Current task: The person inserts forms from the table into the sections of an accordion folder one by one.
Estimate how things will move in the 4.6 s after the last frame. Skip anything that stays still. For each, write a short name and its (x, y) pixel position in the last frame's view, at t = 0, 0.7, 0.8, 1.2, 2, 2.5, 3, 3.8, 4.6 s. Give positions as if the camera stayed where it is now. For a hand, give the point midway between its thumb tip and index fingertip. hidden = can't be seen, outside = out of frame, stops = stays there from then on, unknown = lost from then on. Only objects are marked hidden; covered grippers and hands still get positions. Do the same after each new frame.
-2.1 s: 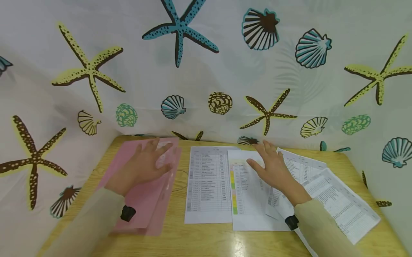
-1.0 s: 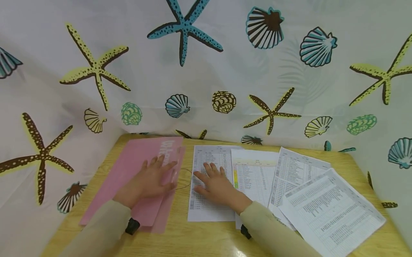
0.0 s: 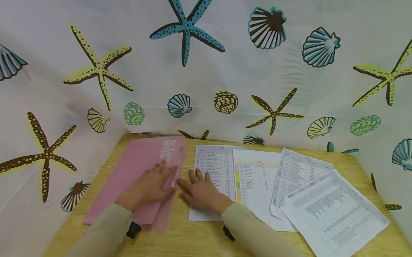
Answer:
left hand: (169, 171) (157, 159) (154, 157) (149, 151) (147, 148) (133, 139) (139, 142) stops

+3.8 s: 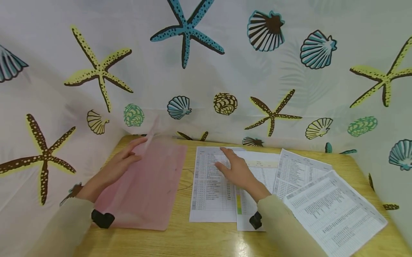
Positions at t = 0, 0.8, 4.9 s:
right hand: (206, 152) (257, 152) unknown

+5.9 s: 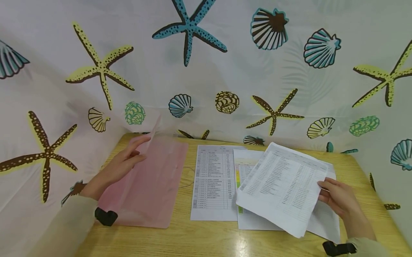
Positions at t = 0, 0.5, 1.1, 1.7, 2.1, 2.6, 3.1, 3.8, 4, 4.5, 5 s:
pink accordion folder: (142, 181) (142, 181) (142, 181) (142, 181) (142, 181) (141, 181) (137, 181) (132, 181) stops
white printed form: (284, 186) (262, 179) (241, 171) (223, 167) (210, 164) (194, 164) (182, 166) (171, 168) (167, 169) (163, 167) (162, 167)
right hand: (297, 175) (277, 163) (258, 153) (240, 147) (230, 143) (215, 141) (202, 139) (193, 141) (190, 142) (186, 139) (183, 140)

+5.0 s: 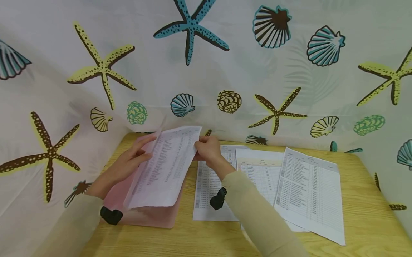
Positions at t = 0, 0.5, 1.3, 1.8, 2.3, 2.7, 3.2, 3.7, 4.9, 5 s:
pink accordion folder: (134, 181) (136, 181) (138, 181) (140, 181) (142, 181) stops
white printed form: (164, 167) (159, 168) (156, 169) (155, 169) (154, 169) (152, 169) (150, 169) (150, 170) stops
right hand: (185, 140) (177, 143) (172, 144) (169, 153) (166, 152) (162, 151) (158, 152) (158, 152) (179, 151) (185, 150)

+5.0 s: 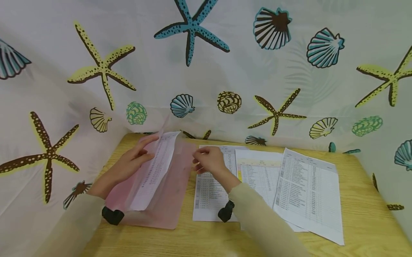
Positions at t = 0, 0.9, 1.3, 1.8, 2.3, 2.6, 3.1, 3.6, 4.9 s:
right hand: (184, 151) (229, 153) (247, 155) (268, 158) (288, 164) (297, 168) (309, 174) (315, 179) (311, 186)

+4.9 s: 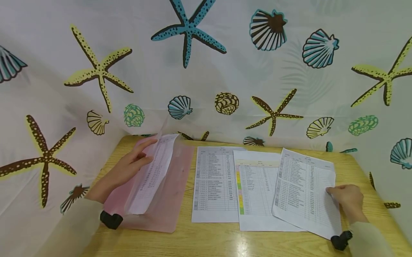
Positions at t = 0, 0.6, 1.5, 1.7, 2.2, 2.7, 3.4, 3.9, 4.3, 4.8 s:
white printed form: (306, 192) (305, 191) (304, 191) (303, 192) (300, 193) (291, 183) (266, 176) (249, 174) (235, 172) (220, 174)
right hand: (309, 186) (307, 184) (310, 178) (307, 179) (305, 177) (296, 170) (271, 163) (255, 159) (243, 157) (230, 156)

